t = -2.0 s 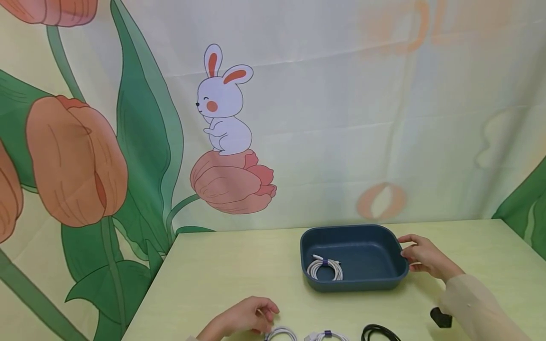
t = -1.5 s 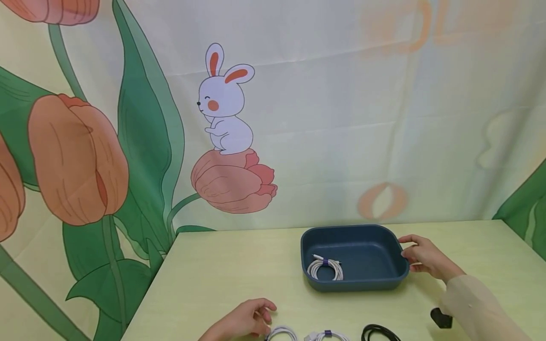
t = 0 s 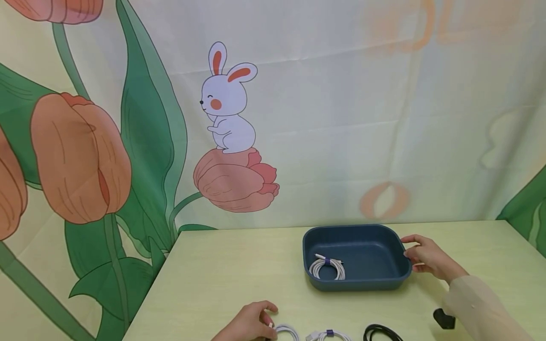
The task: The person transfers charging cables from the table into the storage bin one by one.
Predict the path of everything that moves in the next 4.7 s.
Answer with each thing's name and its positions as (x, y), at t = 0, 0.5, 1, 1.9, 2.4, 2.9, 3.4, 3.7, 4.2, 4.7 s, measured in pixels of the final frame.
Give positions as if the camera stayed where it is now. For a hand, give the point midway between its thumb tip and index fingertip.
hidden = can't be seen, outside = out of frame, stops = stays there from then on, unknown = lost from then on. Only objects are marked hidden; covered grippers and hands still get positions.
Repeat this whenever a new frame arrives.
coiled white cable with black tie: (285, 335) (286, 335) (288, 334) (294, 331) (298, 325) (303, 308) (307, 291) (310, 283) (316, 272) (321, 261)
left hand: (272, 306) (274, 308) (275, 311) (280, 302) (284, 294) (287, 281) (290, 268) (291, 262) (295, 254) (300, 246)

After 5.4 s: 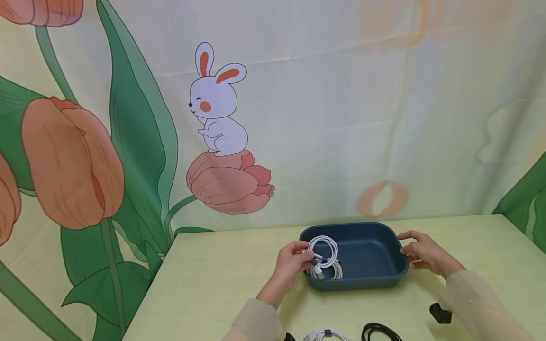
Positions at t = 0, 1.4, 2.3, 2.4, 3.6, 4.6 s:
coiled white cable with black tie: (322, 252) (335, 244) (336, 243) (335, 243) (333, 246) (335, 251)
left hand: (302, 240) (315, 233) (316, 234) (316, 235) (314, 237) (315, 239)

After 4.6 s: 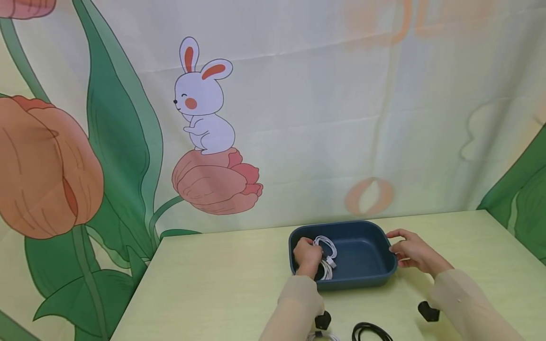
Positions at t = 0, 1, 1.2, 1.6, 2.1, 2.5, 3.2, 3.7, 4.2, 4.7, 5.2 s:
left hand: (305, 238) (306, 239) (306, 240) (310, 244) (311, 244) (311, 241) (314, 241) (317, 247) (316, 255) (313, 265) (312, 280)

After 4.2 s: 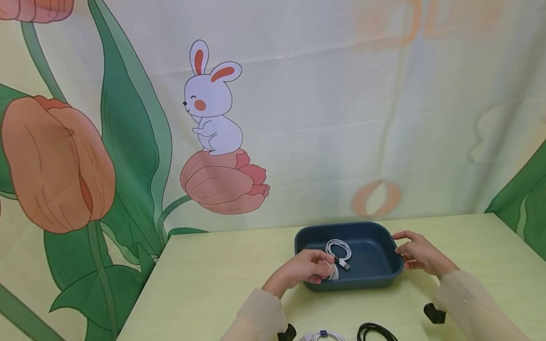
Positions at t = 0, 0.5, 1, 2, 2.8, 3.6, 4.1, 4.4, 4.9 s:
left hand: (321, 256) (318, 266) (317, 281) (318, 305) (318, 310) (316, 316) stops

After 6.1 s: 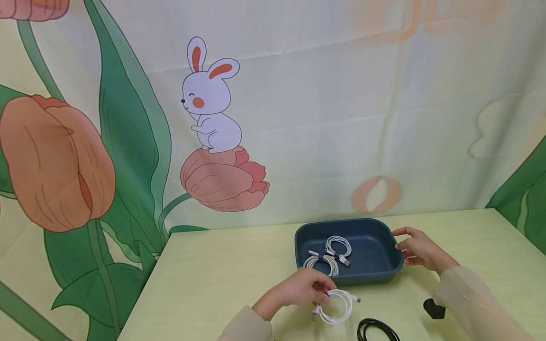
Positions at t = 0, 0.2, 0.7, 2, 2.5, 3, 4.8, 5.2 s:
coiled white cable with purple tie: (335, 307) (336, 300) (338, 283) (341, 253) (344, 254) (348, 259) (352, 266) (353, 267)
left hand: (319, 284) (320, 278) (322, 264) (324, 236) (328, 239) (330, 243) (333, 248) (333, 249)

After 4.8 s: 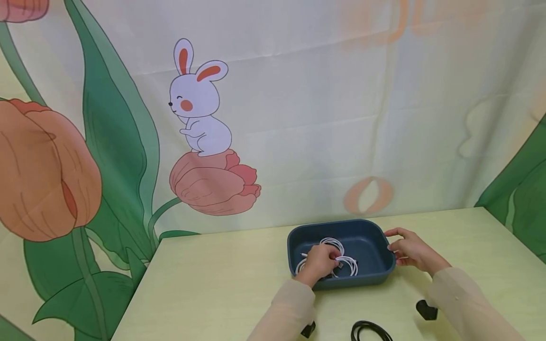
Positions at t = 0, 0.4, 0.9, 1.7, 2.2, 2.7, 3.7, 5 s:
left hand: (326, 249) (326, 251) (327, 252) (327, 253) (327, 253) (326, 249) (331, 252) (341, 278)

